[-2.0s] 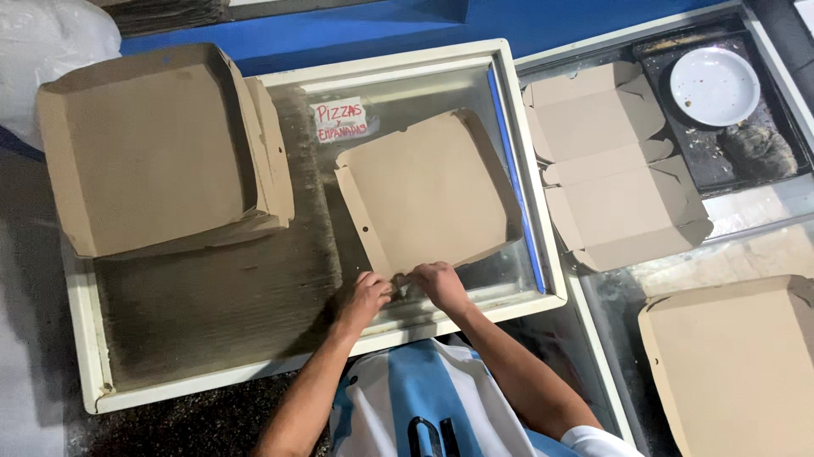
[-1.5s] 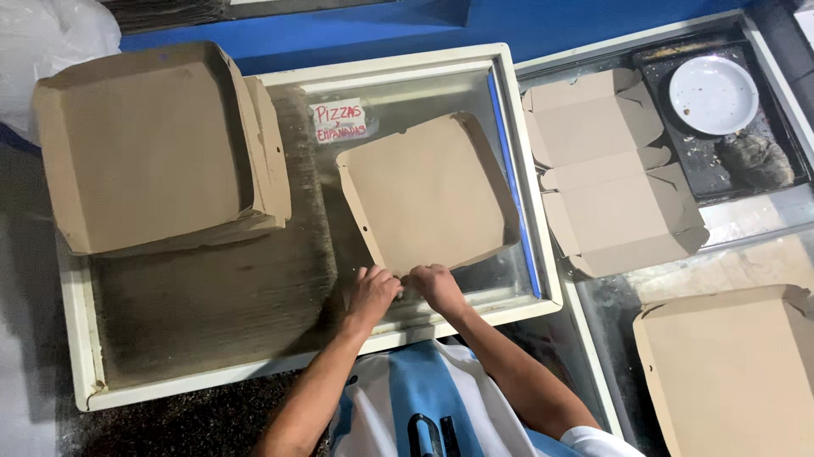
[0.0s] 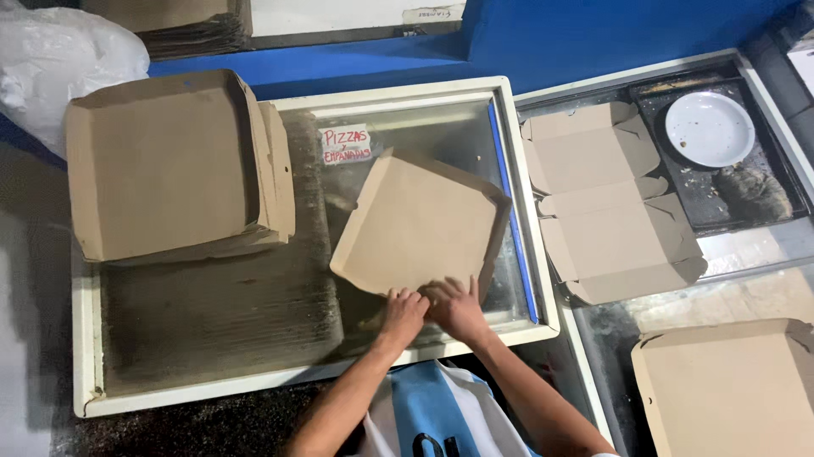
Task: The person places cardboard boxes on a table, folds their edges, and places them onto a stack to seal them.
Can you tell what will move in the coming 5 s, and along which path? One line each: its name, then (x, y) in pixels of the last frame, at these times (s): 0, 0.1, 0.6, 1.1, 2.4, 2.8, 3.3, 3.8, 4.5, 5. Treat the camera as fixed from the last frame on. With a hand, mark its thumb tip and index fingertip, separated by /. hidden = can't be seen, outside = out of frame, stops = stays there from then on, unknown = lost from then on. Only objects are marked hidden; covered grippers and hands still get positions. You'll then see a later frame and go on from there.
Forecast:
left hand: (424, 306)/(423, 308) (425, 306)/(425, 313) (352, 304)/(360, 297) (389, 305)/(388, 296) (397, 305)/(392, 295) (372, 301)/(376, 284) (399, 298)/(404, 293) (367, 305)/(367, 294) (377, 318)/(376, 311) (389, 313)/(386, 312)
right hand: (430, 309)/(425, 296) (429, 314)/(426, 299) (458, 290)/(453, 289) (419, 314)/(415, 298) (407, 301)/(406, 297) (412, 306)/(414, 303) (447, 306)/(440, 293) (457, 293)/(449, 292) (403, 307)/(404, 303) (406, 307)/(406, 303)

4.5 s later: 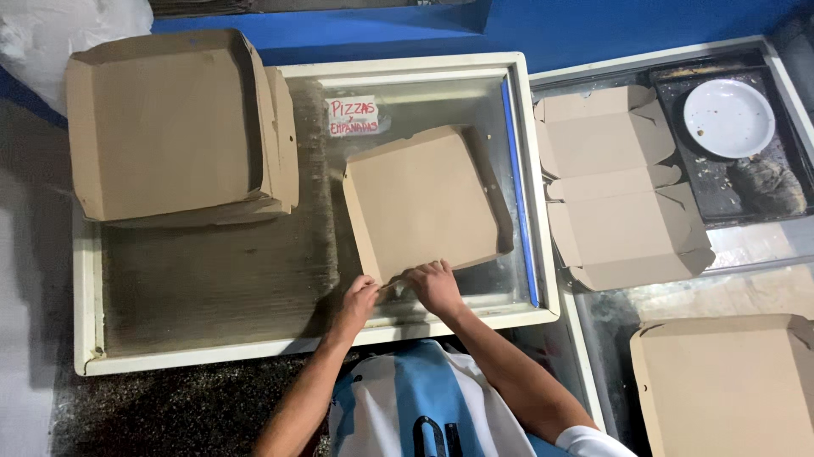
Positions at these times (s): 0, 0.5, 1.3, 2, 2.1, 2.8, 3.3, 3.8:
brown cardboard pizza box lid: (426, 206) (426, 205) (427, 203) (430, 197) (430, 198) (434, 198) (438, 199) (444, 197)
left hand: (380, 292)/(379, 286) (392, 288)/(389, 287) (377, 294)/(379, 293) (389, 281)/(388, 276) (390, 280)/(390, 273) (390, 279)/(399, 270) (398, 273)/(402, 266) (386, 262)/(376, 253)

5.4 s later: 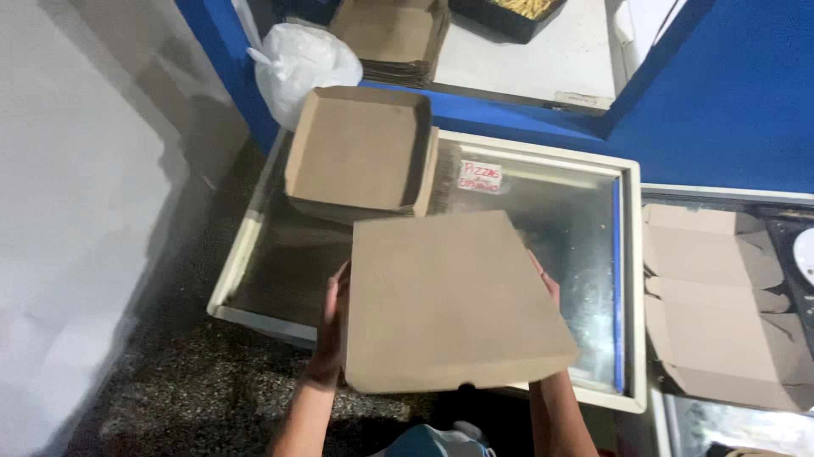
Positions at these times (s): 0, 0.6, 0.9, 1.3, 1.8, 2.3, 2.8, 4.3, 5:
brown cardboard pizza box lid: (452, 300) (365, 200) (351, 165) (355, 145) (354, 156) (361, 159) (355, 152) (351, 148) (346, 133)
left hand: (334, 287)/(355, 262) (272, 171)/(293, 171) (263, 126)/(281, 134) (283, 128)/(292, 125) (278, 119)/(295, 128) (298, 129)/(299, 136) (269, 137)/(285, 127) (285, 172)/(288, 152) (277, 159)/(268, 135)
right hand: (518, 276)/(517, 276) (472, 196)/(460, 191) (423, 175)/(427, 158) (443, 151)/(428, 152) (464, 204)/(444, 179) (462, 200)/(446, 182) (447, 203)/(444, 188) (395, 192)/(418, 185) (396, 196)/(426, 178)

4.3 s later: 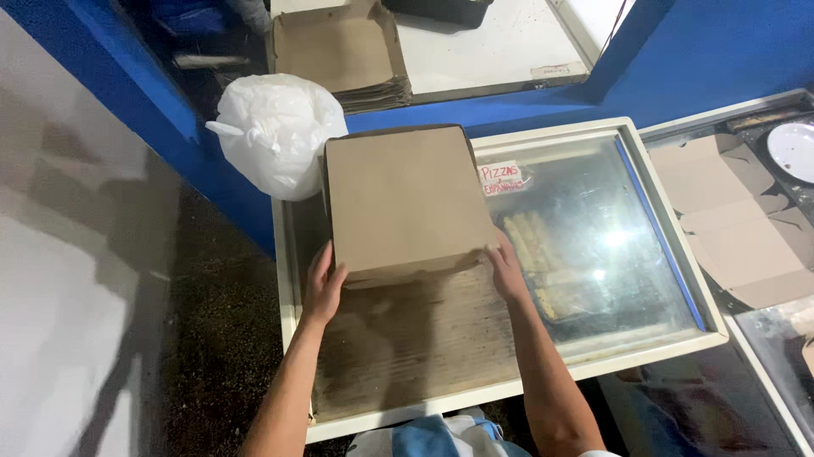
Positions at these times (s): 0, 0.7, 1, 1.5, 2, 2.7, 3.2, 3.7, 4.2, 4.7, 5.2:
brown cardboard pizza box lid: (408, 206) (408, 194) (399, 184) (404, 193) (402, 194) (411, 198) (420, 223) (409, 215) (404, 202) stops
left hand: (349, 260)/(332, 233) (351, 253)/(315, 226) (337, 229)/(305, 209) (339, 250)/(316, 231) (349, 255)/(330, 251) (338, 272)/(338, 262) (343, 301)/(338, 294) (344, 288)/(335, 269) (350, 281)/(340, 265) (364, 279)/(344, 269) (379, 287)/(342, 270)
right hand: (481, 237)/(486, 218) (490, 243)/(501, 210) (472, 221)/(488, 192) (476, 228)/(491, 210) (473, 235)/(484, 223) (497, 247)/(498, 241) (516, 269)/(517, 261) (483, 267)/(492, 246) (486, 252)/(495, 224) (491, 240)/(498, 215) (492, 242)/(497, 219)

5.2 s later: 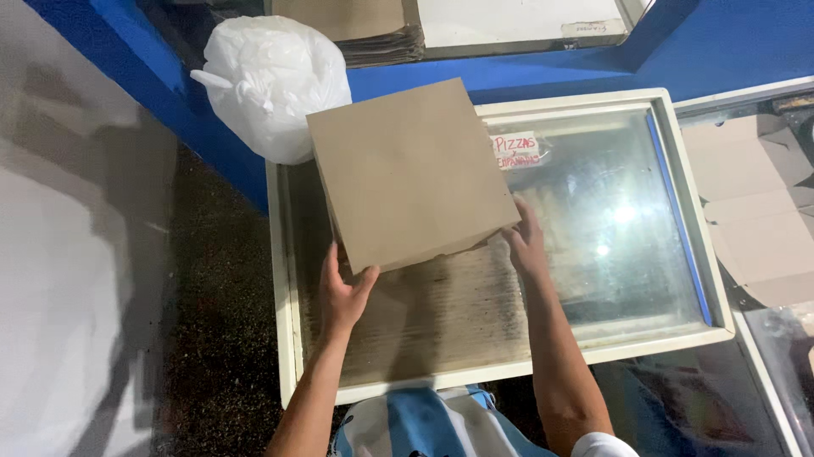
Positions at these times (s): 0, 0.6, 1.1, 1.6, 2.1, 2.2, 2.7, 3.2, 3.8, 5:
left hand: (376, 267)/(338, 245) (383, 252)/(337, 241) (370, 252)/(330, 236) (366, 248)/(326, 249) (362, 257)/(337, 260) (359, 256)/(335, 257) (335, 160)/(309, 162) (338, 100)/(321, 113) (332, 95)/(322, 104) (329, 97)/(321, 108)
right hand: (501, 226)/(509, 199) (501, 216)/(507, 201) (504, 222)/(520, 195) (496, 215)/(505, 196) (499, 213)/(499, 202) (500, 213)/(500, 202) (498, 158)/(508, 157) (462, 87)/(471, 91) (456, 85)/(463, 82) (457, 94)/(457, 86)

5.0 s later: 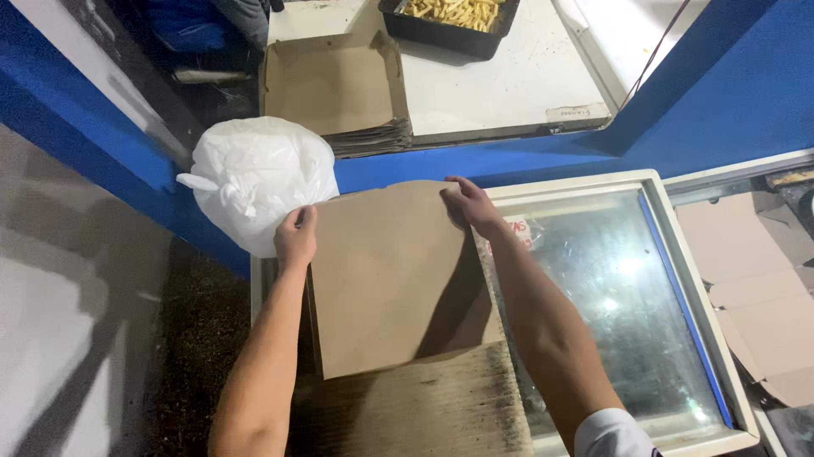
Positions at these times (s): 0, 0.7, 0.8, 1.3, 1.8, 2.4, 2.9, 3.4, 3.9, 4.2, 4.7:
brown cardboard pizza box lid: (401, 275) (398, 277) (398, 277) (399, 278) (399, 279) (398, 281) (398, 280) (399, 287) (393, 292) stops
left hand: (313, 204)/(306, 209) (315, 203)/(310, 201) (316, 203)/(313, 201) (322, 201)/(317, 203) (319, 199)/(316, 203) (316, 198)/(310, 211) (322, 195)/(309, 208) (325, 200)/(324, 205) (274, 226)/(280, 224) (289, 335)/(294, 320) (316, 375)/(298, 347)
right hand: (444, 190)/(445, 179) (447, 190)/(459, 166) (447, 191)/(459, 165) (450, 185)/(445, 185) (436, 184)/(452, 191) (449, 178)/(458, 193) (449, 184)/(454, 194) (444, 186)/(445, 194) (508, 210)/(492, 209) (491, 318)/(496, 296) (483, 331)/(497, 298)

